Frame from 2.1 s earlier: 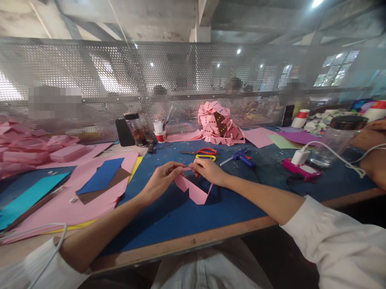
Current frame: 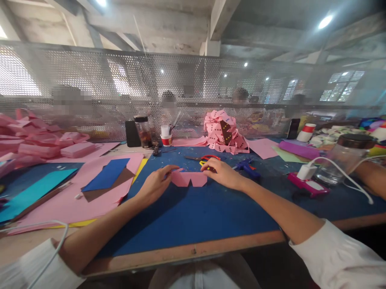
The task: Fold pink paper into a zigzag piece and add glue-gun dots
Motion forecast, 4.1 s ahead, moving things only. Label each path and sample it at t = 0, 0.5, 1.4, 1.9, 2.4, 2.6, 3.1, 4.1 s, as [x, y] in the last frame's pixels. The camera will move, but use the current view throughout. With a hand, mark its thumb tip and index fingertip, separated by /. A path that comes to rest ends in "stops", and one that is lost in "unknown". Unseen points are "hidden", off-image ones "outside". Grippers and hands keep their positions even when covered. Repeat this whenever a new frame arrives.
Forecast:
notched pink paper strip: [190, 177] [192, 178] [191, 177] [192, 177] [191, 175] [189, 168] [173, 155] [173, 164]
blue hot glue gun: [245, 166] [245, 166] [245, 166] [245, 165] [246, 166] [242, 154] [219, 134] [202, 167]
left hand: [172, 175]/[180, 169] [171, 177]/[181, 174] [172, 176]/[182, 171] [177, 176]/[183, 170] [179, 175]/[182, 172] [175, 170]/[178, 166] [162, 159]/[164, 155] [167, 164]/[165, 166]
right hand: [205, 172]/[203, 173] [205, 171]/[203, 175] [205, 171]/[204, 173] [240, 166]/[244, 161] [249, 167]/[253, 162] [245, 159]/[249, 154] [217, 149]/[213, 147] [199, 175]/[200, 175]

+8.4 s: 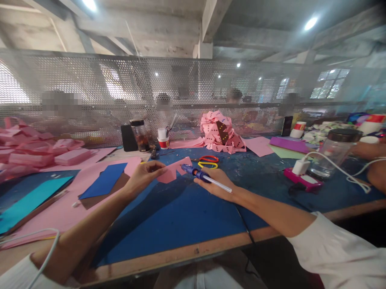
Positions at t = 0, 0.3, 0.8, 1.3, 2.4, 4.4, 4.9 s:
blue hot glue gun: [198, 173] [198, 172] [198, 172] [198, 172] [199, 171] [208, 170] [207, 171]
right hand: [196, 180]/[202, 180] [197, 180]/[202, 180] [197, 180]/[202, 180] [197, 180]/[202, 180] [196, 179]/[201, 179] [204, 175]/[210, 180] [204, 176]/[208, 180]

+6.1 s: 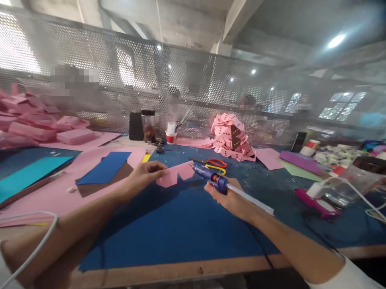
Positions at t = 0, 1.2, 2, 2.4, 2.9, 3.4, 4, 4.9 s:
blue hot glue gun: [212, 177] [205, 187] stops
right hand: [207, 187]/[212, 191] [207, 196]/[208, 192] stops

